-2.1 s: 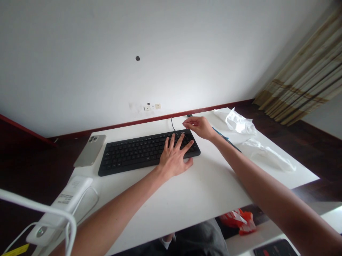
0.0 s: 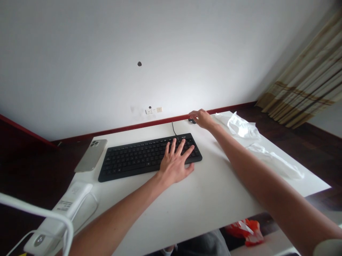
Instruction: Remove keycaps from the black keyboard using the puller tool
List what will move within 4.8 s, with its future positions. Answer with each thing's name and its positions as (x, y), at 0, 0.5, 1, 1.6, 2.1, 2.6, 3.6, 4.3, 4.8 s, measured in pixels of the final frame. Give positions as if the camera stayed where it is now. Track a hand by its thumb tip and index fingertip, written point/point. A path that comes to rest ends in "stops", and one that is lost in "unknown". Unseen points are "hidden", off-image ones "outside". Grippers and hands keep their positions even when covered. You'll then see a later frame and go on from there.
small black keycap: (190, 120) (188, 123) (186, 127) (189, 130) (186, 139) (186, 140) hidden hidden hidden
right hand: (195, 117)/(188, 115) (191, 123)/(186, 122) (188, 126)/(185, 125) (191, 131)/(187, 130) (190, 140)/(185, 139) (190, 141)/(186, 140) (189, 132)/(187, 129) (214, 73)/(215, 96) (191, 103)/(192, 110)

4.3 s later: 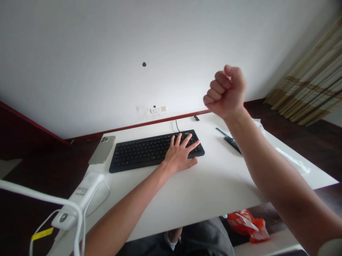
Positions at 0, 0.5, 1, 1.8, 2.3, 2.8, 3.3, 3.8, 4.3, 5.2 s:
small black keycap: (195, 117) (195, 117) (195, 117) (192, 118) (191, 119) (189, 122) (193, 134) (193, 134) (193, 135) hidden
right hand: (213, 70)/(215, 93) (194, 100)/(194, 107) (198, 117)/(196, 114) (194, 118)/(191, 117) (194, 121)/(188, 119) (191, 123)/(188, 122) (194, 136)/(194, 134) (196, 136)/(193, 135) (197, 136)/(193, 135) (199, 130)/(198, 131)

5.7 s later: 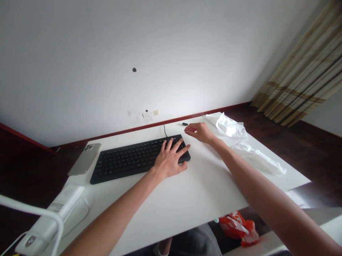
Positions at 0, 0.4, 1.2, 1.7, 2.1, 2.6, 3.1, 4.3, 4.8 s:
long black keycap: (185, 124) (185, 124) (185, 124) (185, 124) (183, 126) (185, 135) (186, 136) (181, 144) (181, 144)
left hand: (184, 162)/(190, 146) (185, 162)/(189, 143) (185, 163)/(188, 145) (185, 162)/(187, 146) (185, 163)/(188, 146) (185, 162)/(188, 148) (185, 162)/(188, 148) (193, 173)/(195, 175) (193, 172)/(195, 175)
right hand: (186, 132)/(185, 132) (181, 132)/(182, 133) (169, 119)/(180, 124) (185, 126)/(184, 118) (185, 128)/(182, 125) (185, 141)/(184, 135) (188, 139)/(183, 136) (183, 146)/(180, 144) (182, 147)/(180, 145)

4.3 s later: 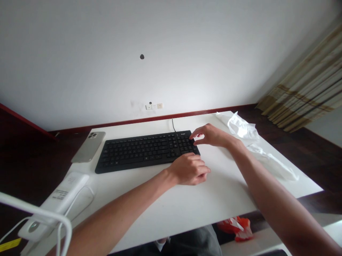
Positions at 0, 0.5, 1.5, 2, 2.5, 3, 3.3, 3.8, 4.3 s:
left hand: (204, 171)/(206, 174) (204, 171)/(206, 173) (203, 169)/(204, 170) (203, 168)/(204, 170) (203, 169)/(204, 170) (204, 169)/(204, 171) (204, 171)/(203, 172) (204, 171)/(203, 172) (200, 161)/(203, 148)
right hand: (194, 143)/(191, 141) (194, 144)/(191, 141) (194, 144)/(193, 143) (195, 143)/(193, 142) (194, 144)/(192, 142) (196, 142)/(193, 140) (195, 143)/(193, 141) (194, 143)/(191, 142) (197, 135)/(196, 134)

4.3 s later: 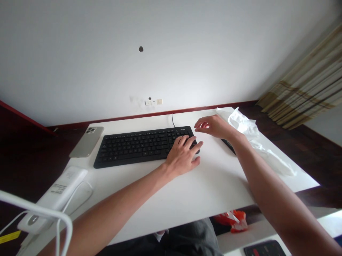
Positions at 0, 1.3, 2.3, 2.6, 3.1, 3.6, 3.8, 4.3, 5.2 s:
left hand: (199, 156)/(203, 143) (200, 159)/(201, 144) (200, 159)/(201, 144) (200, 159)/(201, 144) (201, 159)/(201, 143) (201, 159)/(201, 144) (201, 159)/(201, 144) (201, 158)/(199, 139) (209, 188)/(204, 162)
right hand: (197, 130)/(196, 129) (189, 117)/(201, 125) (189, 115)/(202, 123) (185, 115)/(200, 121) (191, 117)/(201, 124) (190, 119)/(199, 125) stops

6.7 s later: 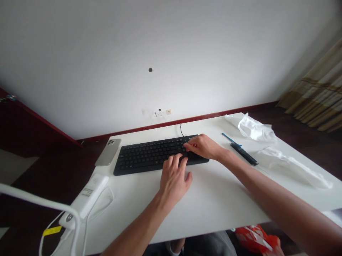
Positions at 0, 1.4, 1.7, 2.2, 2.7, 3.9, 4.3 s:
black keyboard: (160, 154) (174, 154) (176, 156) (175, 157) (175, 157) (175, 157) (178, 158)
dark cleaning brush: (244, 154) (244, 154) (244, 154) (244, 154) (244, 154) (239, 151) (237, 149)
left hand: (189, 171)/(188, 158) (144, 149)/(144, 145) (147, 150)/(147, 145) (152, 151)/(147, 143) (150, 149)/(150, 144) (139, 138)/(143, 142) (140, 141)/(146, 143)
right hand: (185, 146)/(191, 153) (201, 126)/(201, 128) (200, 129)/(199, 131) (197, 136)/(195, 137) (197, 135)/(195, 135) (240, 155)/(241, 153) (239, 154)/(238, 150)

